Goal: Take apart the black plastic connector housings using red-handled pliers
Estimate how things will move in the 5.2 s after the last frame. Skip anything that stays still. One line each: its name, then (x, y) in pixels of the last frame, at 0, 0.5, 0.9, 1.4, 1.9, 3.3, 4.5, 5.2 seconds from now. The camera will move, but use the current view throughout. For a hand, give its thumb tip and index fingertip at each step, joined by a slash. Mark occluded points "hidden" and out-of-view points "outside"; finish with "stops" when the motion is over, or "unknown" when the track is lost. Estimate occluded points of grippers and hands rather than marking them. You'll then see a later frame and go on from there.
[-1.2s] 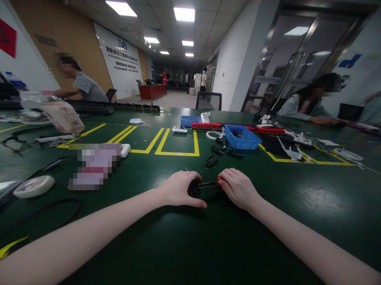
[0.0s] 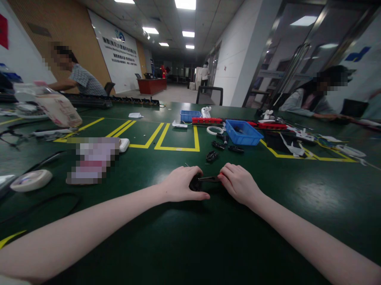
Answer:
left hand: (210, 198)/(202, 177) (211, 197)/(203, 177) (210, 196)/(204, 176) (210, 195)/(204, 177) (208, 198)/(205, 171) (208, 199)/(207, 170) (209, 193)/(199, 172) (208, 194)/(202, 178)

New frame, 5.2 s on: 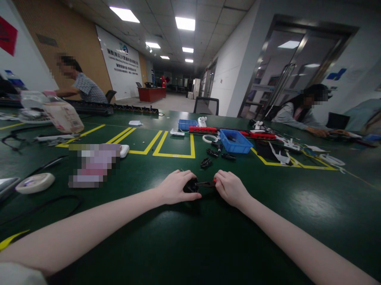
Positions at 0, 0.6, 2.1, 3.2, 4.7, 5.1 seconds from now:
left hand: (201, 197)/(196, 182) (201, 200)/(199, 174) (200, 201)/(200, 177) (199, 200)/(202, 177) (201, 199)/(199, 179) (200, 203)/(201, 173)

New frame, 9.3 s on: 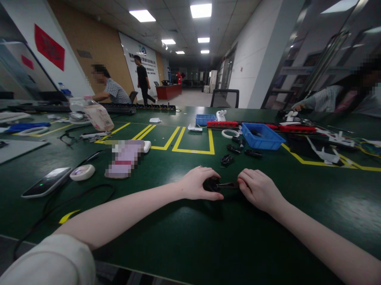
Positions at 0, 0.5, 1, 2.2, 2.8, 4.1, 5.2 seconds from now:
black plastic connector housing: (211, 184) (213, 184) (212, 184) (212, 184) (214, 189) (204, 180) (206, 187)
left hand: (223, 200)/(221, 180) (223, 202)/(222, 174) (224, 199)/(220, 178) (223, 199)/(223, 175) (223, 203)/(230, 178) (214, 191)/(212, 170) (218, 201)/(222, 178)
right hand: (238, 180)/(239, 184) (238, 179)/(239, 184) (238, 179)/(239, 184) (240, 177)/(241, 185) (240, 177)/(242, 186) (237, 184)/(244, 187) (243, 179)/(246, 187)

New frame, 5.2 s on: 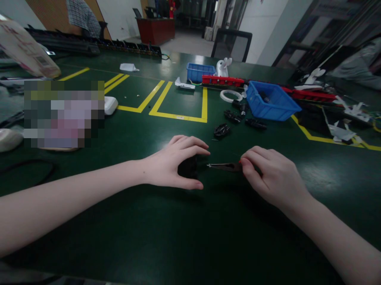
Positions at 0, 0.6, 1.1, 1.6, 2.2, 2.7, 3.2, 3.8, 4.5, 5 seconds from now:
black plastic connector housing: (189, 167) (190, 167) (194, 169) (191, 167) (187, 161) (192, 178) (192, 180) (193, 177) (194, 176) (193, 169)
red-handled needle-nose pliers: (240, 167) (235, 167) (235, 165) (236, 163) (234, 163) (233, 168) (232, 169) (230, 171) (231, 170) (235, 167)
left hand: (203, 187)/(211, 156) (212, 174)/(214, 174) (208, 178)/(200, 175) (205, 174)/(201, 172) (192, 181)/(203, 145) (197, 199)/(217, 158) (198, 204)/(217, 161) (199, 202)/(216, 161) (199, 195)/(220, 159) (199, 185)/(213, 160)

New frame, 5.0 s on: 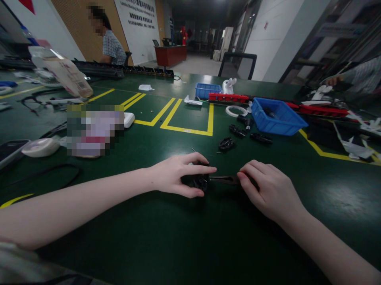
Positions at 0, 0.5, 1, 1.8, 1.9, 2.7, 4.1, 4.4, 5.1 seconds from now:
black plastic connector housing: (197, 180) (198, 176) (195, 179) (190, 172) (190, 173) (193, 184) (187, 171) (190, 174) (195, 184)
left hand: (202, 196)/(217, 172) (202, 193)/(215, 163) (202, 195)/(214, 166) (194, 182)/(201, 170) (195, 183)/(202, 171) (206, 200)/(199, 182) (191, 186)/(201, 167) (198, 194)/(204, 155) (199, 207)/(214, 158)
right hand: (238, 174)/(240, 180) (239, 172)/(243, 176) (235, 178)/(236, 170) (244, 188)/(245, 167) (243, 188)/(244, 167) (216, 195)/(210, 180) (197, 205)/(194, 204) (211, 184)/(210, 188) (212, 182)/(201, 175)

